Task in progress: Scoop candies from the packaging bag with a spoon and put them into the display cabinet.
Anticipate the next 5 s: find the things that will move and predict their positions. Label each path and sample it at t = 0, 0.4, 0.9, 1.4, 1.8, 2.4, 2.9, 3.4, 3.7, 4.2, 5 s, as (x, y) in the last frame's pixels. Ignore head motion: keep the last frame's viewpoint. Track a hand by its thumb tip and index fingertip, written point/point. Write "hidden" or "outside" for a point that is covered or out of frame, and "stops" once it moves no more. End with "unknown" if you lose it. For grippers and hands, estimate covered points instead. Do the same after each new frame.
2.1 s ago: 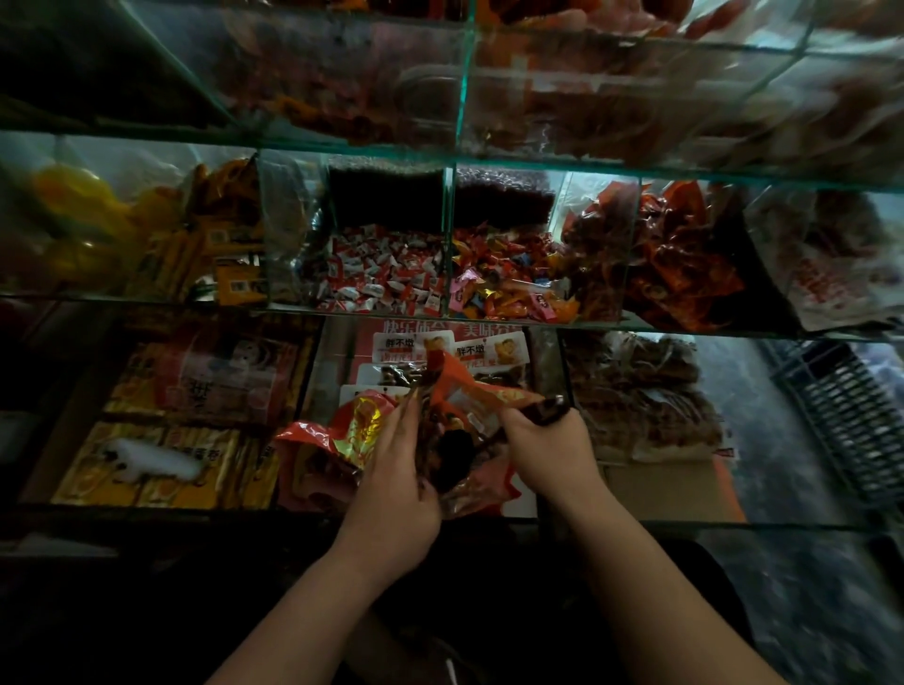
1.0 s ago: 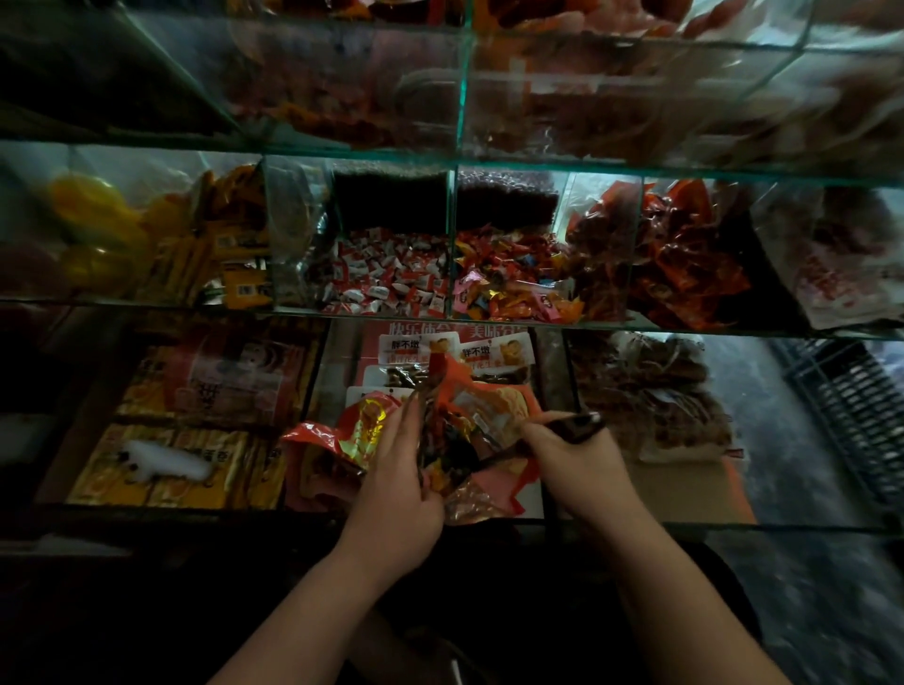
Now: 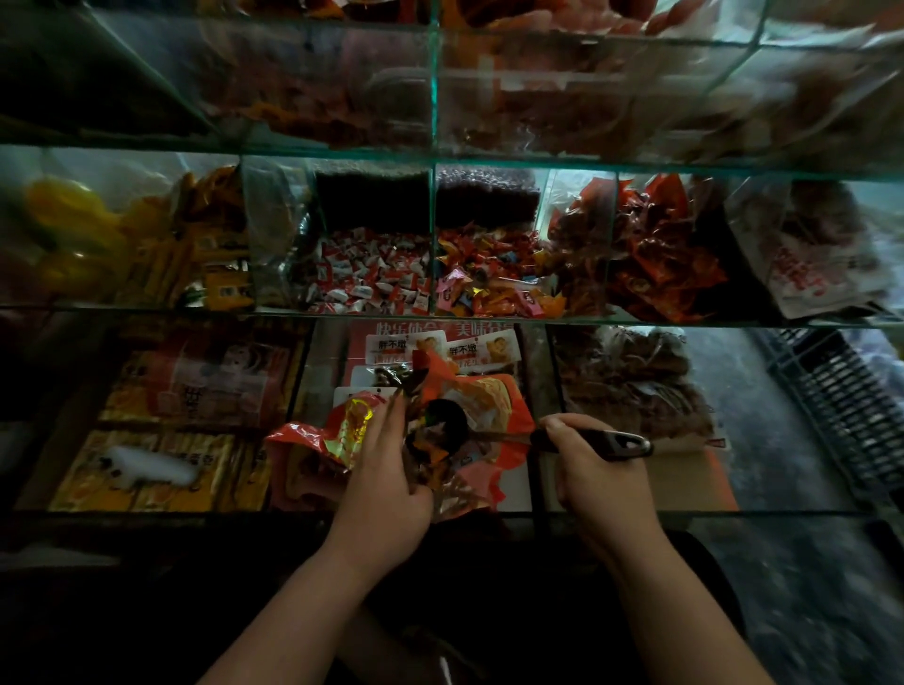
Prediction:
black-handled metal ladle: (531, 439) (567, 440) (639, 438) (677, 349) (591, 261) (641, 363) (592, 453) (478, 436) (490, 442) (513, 444) (609, 445)
left hand: (424, 479)/(400, 387) (447, 446)/(421, 380) (472, 405)/(457, 373) (537, 314)/(522, 258) (477, 313)/(461, 266) (486, 335)/(441, 253) (417, 438)/(396, 390) (437, 478)/(398, 395) (433, 482)/(393, 389) (431, 475)/(393, 384) (474, 418)/(452, 369)
right hand: (553, 417)/(541, 419) (593, 419)/(583, 424) (648, 439)/(650, 422) (704, 341)/(696, 340) (591, 268)/(597, 263) (667, 377)/(661, 371) (594, 452)/(594, 452) (468, 446)/(464, 440) (482, 431)/(477, 433) (527, 406)/(519, 415) (641, 408)/(630, 422)

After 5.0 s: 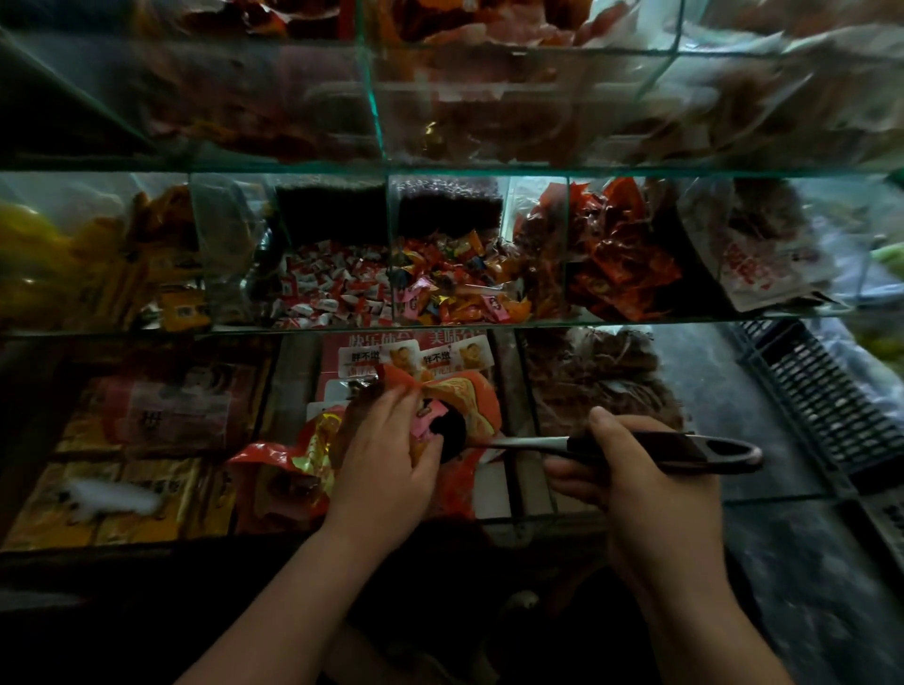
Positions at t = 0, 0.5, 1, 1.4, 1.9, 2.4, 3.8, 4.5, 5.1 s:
black-handled metal ladle: (565, 446) (609, 424) (556, 283) (523, 316) (565, 420) (442, 436) (560, 447) (633, 396) (524, 295)
orange plastic candy bag: (442, 441) (433, 452) (433, 452) (433, 452) (433, 452) (425, 429) (448, 435) (438, 453) (438, 453)
left hand: (438, 427)/(415, 379) (438, 388)/(426, 350) (427, 337)/(389, 293) (421, 343)/(385, 289) (416, 421)/(408, 379) (392, 464)/(365, 399) (433, 428)/(405, 381) (460, 338)/(448, 302) (467, 336)/(417, 296)
right hand: (595, 407)/(584, 422) (622, 423)/(626, 415) (571, 281)/(570, 272) (515, 332)/(514, 321) (581, 415)/(570, 414) (433, 444)/(428, 440) (568, 437)/(571, 435) (668, 395)/(653, 384) (514, 357)/(513, 316)

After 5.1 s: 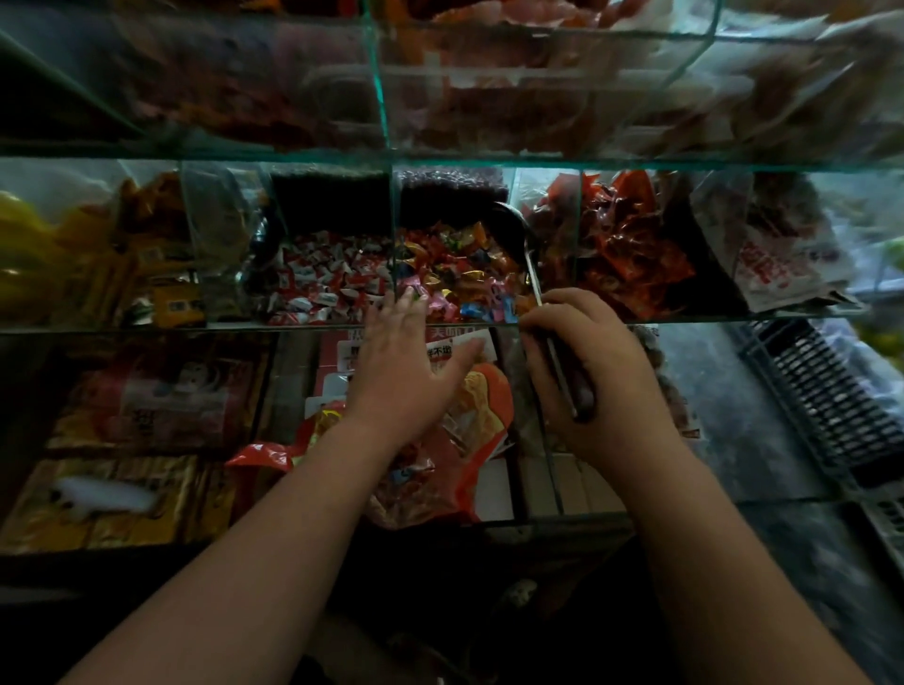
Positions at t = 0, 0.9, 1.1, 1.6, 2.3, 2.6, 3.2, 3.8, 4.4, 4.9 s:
black-handled metal ladle: (538, 297) (478, 438) (433, 436) (453, 450) (510, 454) (538, 457) (606, 451) (606, 296) (563, 342) (599, 439)
orange plastic candy bag: (438, 452) (426, 442) (422, 430) (426, 440) (442, 440) (441, 443) (442, 452) stops
scoop of blue and orange wrapped candies: hidden hidden hidden hidden (392, 442) (393, 435) (412, 409) (487, 253) (456, 270) (433, 283)
left hand: (476, 337)/(421, 292) (382, 446)/(375, 400) (378, 445)/(373, 378) (382, 477)/(359, 391) (389, 471)/(366, 390) (403, 458)/(369, 386) (434, 419)/(410, 365) (441, 320)/(395, 283) (441, 318)/(398, 263) (418, 402)/(403, 352)
right hand: (526, 362)/(525, 319) (462, 451)/(454, 447) (429, 473)/(416, 451) (437, 439)/(431, 448) (538, 426)/(531, 435) (581, 432)/(575, 445) (610, 459)/(619, 435) (637, 303)/(633, 290) (587, 347)/(572, 335) (639, 440)/(615, 429)

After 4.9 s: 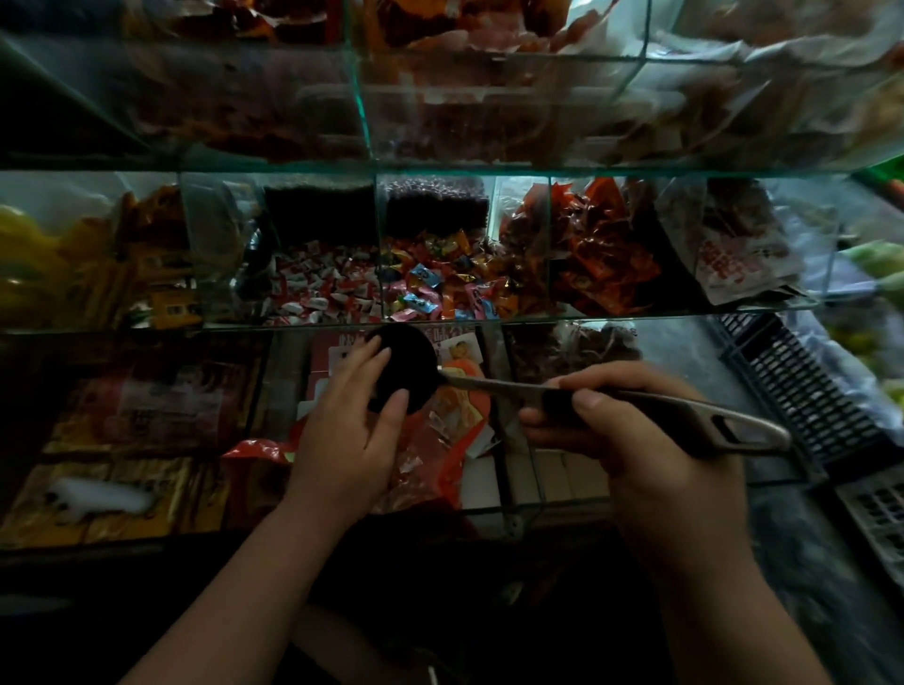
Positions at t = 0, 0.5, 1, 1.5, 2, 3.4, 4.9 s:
black-handled metal ladle: (554, 398) (446, 444) (441, 429) (443, 436) (451, 433) (596, 400) hidden
orange plastic candy bag: (431, 441) (422, 424) (412, 424) (412, 420) (411, 422) (438, 439) (410, 427)
left hand: (401, 386)/(388, 344) (397, 484)/(368, 402) (398, 484)/(361, 388) (391, 484)/(355, 388) (404, 474)/(353, 384) (431, 362)/(425, 341) (372, 426)/(376, 385)
right hand: (588, 397)/(567, 389) (432, 462)/(430, 450) (451, 417)/(460, 443) (424, 453)/(422, 447) (458, 411)/(443, 413) (605, 386)/(629, 397) unknown

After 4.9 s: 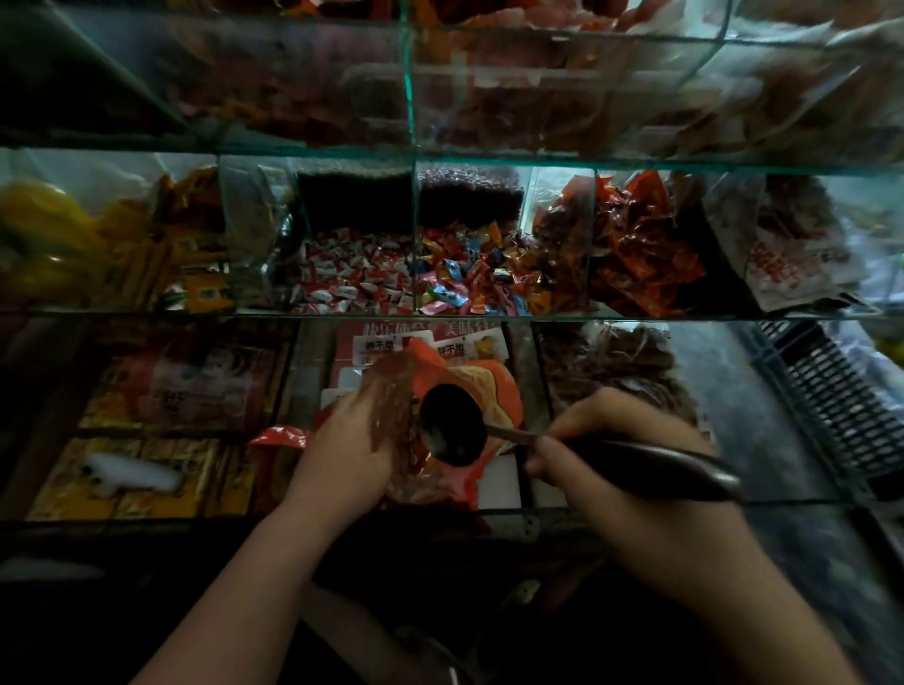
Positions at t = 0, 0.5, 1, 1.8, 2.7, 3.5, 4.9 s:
black-handled metal ladle: hidden (447, 428) (479, 426) (552, 440) (645, 330) (623, 377) (451, 420)
orange plastic candy bag: (441, 424) (436, 421) (443, 428) (461, 419) (458, 420) (456, 413) (461, 402)
left hand: (401, 421)/(406, 378) (400, 455)/(379, 371) (407, 460)/(381, 373) (420, 420)/(380, 361) (489, 263)/(458, 214) (405, 400)/(403, 376) (410, 451)/(412, 358)

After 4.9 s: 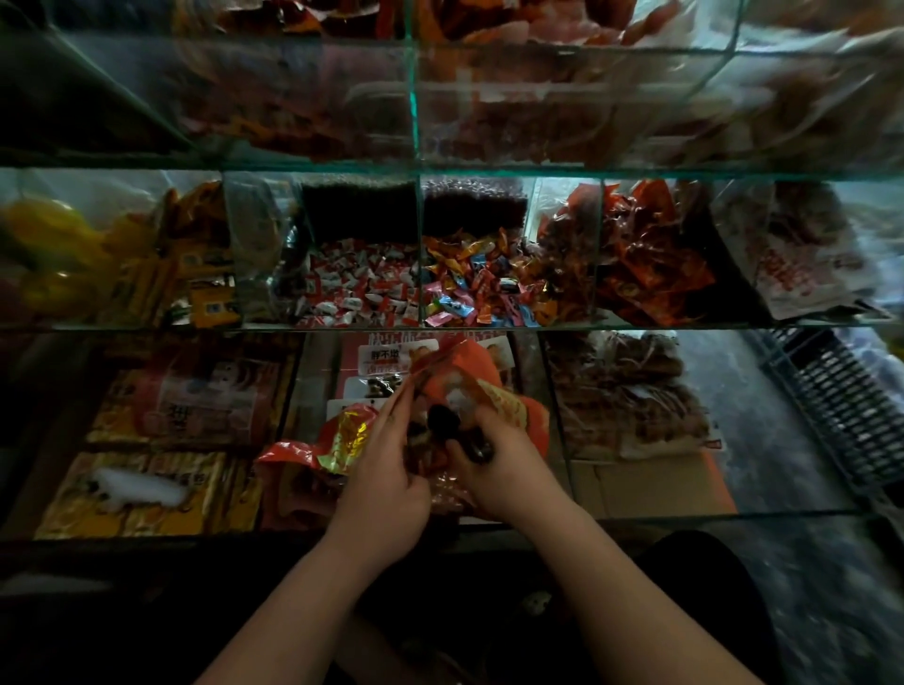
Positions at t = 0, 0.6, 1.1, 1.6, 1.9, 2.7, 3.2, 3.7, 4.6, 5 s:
black-handled metal ladle: (459, 435) (488, 448) (545, 462) (594, 460) (621, 457) (641, 302) (591, 330) (663, 442) (532, 464) (522, 438)
orange plastic candy bag: (469, 418) (453, 447) (473, 435) (488, 428) (476, 421) (479, 426) (479, 426) (469, 432) (455, 431) (464, 442)
left hand: (418, 467)/(419, 373) (421, 489)/(396, 391) (426, 472)/(409, 383) (473, 454)/(472, 394) (479, 412)/(448, 373) (467, 324)/(441, 277) (463, 354)/(440, 307) (430, 438)/(392, 383) (450, 468)/(386, 375) (465, 472)/(403, 385)
right hand: (447, 445)/(450, 434) (497, 430)/(494, 438) (582, 446)/(569, 454) (629, 441)/(620, 452) (622, 452)/(638, 445) (664, 289)/(666, 292) (589, 344)/(584, 327) (686, 451)/(677, 434) (531, 462)/(531, 467) (508, 460)/(504, 452)

